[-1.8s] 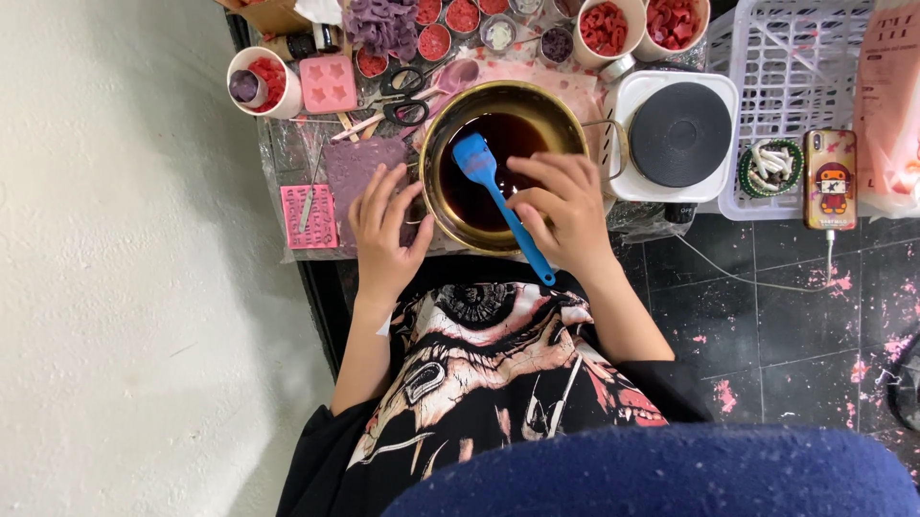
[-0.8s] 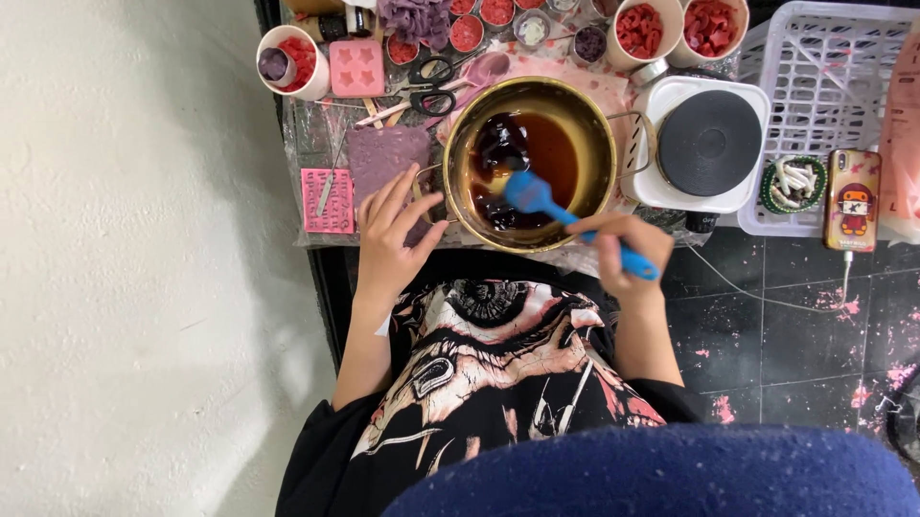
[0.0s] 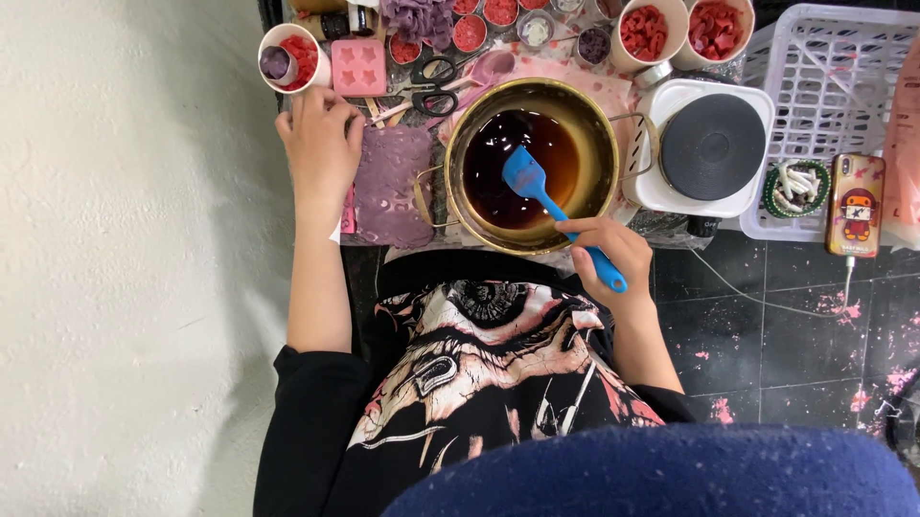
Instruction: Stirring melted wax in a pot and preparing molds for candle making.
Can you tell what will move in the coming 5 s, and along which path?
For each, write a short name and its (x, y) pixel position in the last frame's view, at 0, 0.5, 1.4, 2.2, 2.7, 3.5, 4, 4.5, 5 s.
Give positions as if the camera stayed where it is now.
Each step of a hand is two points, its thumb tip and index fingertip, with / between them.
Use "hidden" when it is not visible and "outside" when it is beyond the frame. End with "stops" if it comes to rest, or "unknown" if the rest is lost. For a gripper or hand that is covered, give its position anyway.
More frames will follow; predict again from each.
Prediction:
blue silicone spatula: (559, 215) (560, 216) (561, 217) (552, 215) (563, 216) (554, 215) (572, 221) (597, 217) (564, 214)
left hand: (361, 121)/(355, 118) (378, 120)/(365, 110) (372, 103)/(362, 101) (456, 175)/(445, 161) (374, 143)/(360, 120) (371, 151)/(366, 124) (395, 173)/(377, 132) (433, 201)/(420, 158) (414, 131)/(411, 124)
right hand: (571, 243)/(578, 244) (569, 242)/(577, 244) (570, 244)/(578, 245) (560, 243)/(568, 241) (577, 233)/(582, 235) (569, 232)/(575, 237) (602, 224)/(591, 238) (626, 221)/(610, 240) (569, 240)/(574, 237)

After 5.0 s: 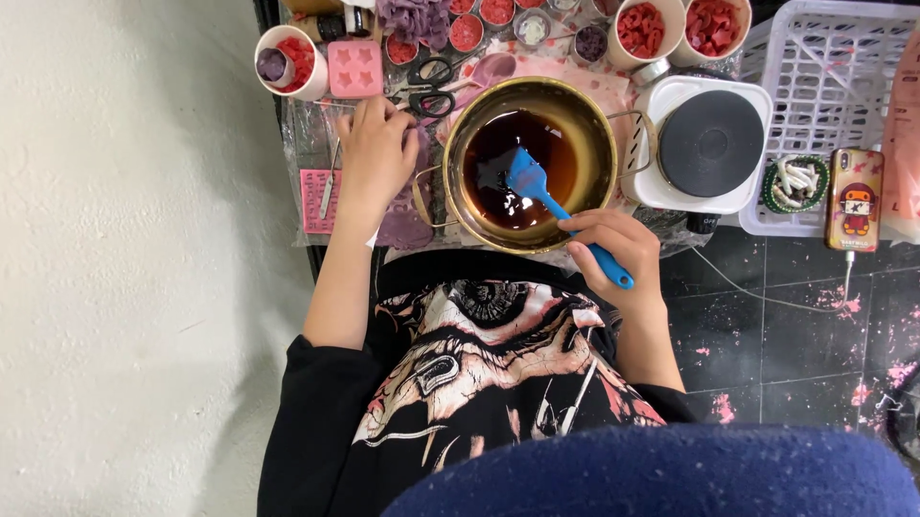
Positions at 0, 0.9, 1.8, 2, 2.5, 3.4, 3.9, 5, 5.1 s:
left hand: (415, 134)/(411, 127) (421, 131)/(420, 125) (418, 144)/(421, 130) (416, 145)/(420, 117) (416, 154)/(429, 121) (420, 154)/(424, 136) (442, 168)/(424, 133) (436, 140)/(435, 136) (436, 138)/(436, 133)

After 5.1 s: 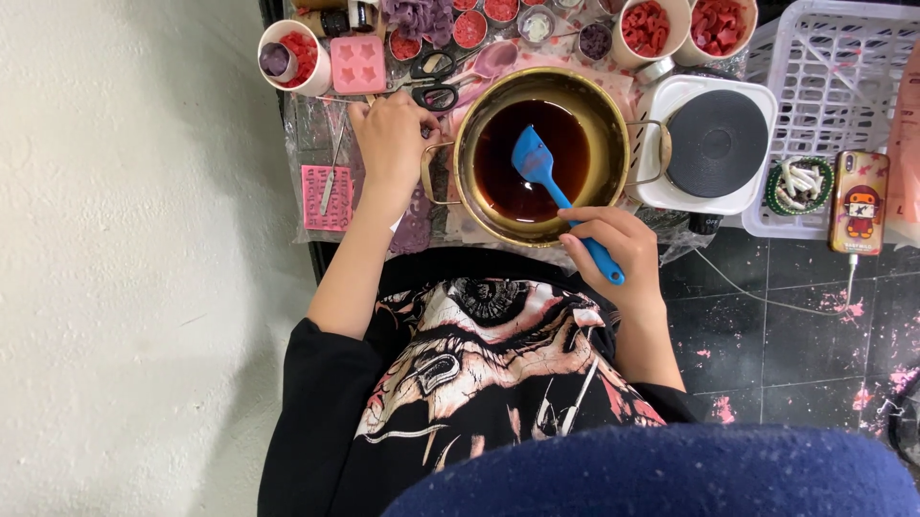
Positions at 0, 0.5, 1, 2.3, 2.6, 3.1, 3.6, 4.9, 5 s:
blue silicone spatula: (563, 204) (563, 204) (562, 204) (563, 205) (562, 205) (564, 206) (569, 196) (563, 236) (598, 225)
gold metal pot: (542, 155) (546, 157) (546, 157) (546, 157) (546, 157) (546, 157) (546, 157) (522, 167) (524, 165)
left hand: (436, 135)/(436, 129) (435, 128)/(432, 126) (433, 130)/(430, 127) (436, 162)/(433, 142) (433, 134)/(427, 130) (374, 95)/(369, 104) (357, 144)/(362, 132) (430, 214)/(422, 196) (432, 214)/(423, 185)
right hand: (564, 236)/(572, 233) (563, 234)/(571, 234) (562, 234)/(572, 233) (562, 235)/(573, 234) (563, 234)/(574, 233) (562, 237)/(573, 236) (568, 224)/(574, 223) (580, 240)/(582, 260) (631, 212)/(610, 243)

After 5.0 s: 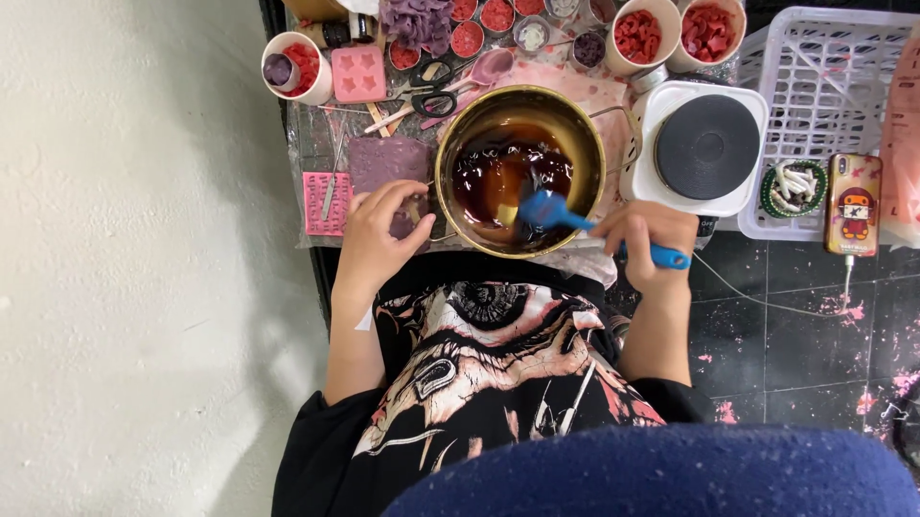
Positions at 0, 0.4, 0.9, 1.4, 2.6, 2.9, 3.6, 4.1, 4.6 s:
blue silicone spatula: (597, 228) (598, 215) (570, 205) (574, 227) (609, 235) (629, 223) (622, 210) (604, 225) (605, 227)
pink four-star silicone mold: (358, 73) (358, 73) (369, 72) (409, 115) (491, 171) stops
left hand: (432, 220)/(423, 192) (363, 124)/(351, 94) (358, 101)/(361, 54) (421, 152)/(397, 82) (454, 201)/(431, 165) (450, 218)/(419, 178) (455, 204)/(440, 207) (472, 192)/(470, 192) (473, 189)/(475, 184)
right hand: (628, 215)/(609, 246) (623, 214)/(609, 234) (567, 234)/(574, 230) (580, 248)/(586, 250) (640, 238)/(625, 248) (677, 220)/(657, 226) (663, 205)/(651, 211) (638, 226)/(630, 233) (641, 228)/(630, 236)

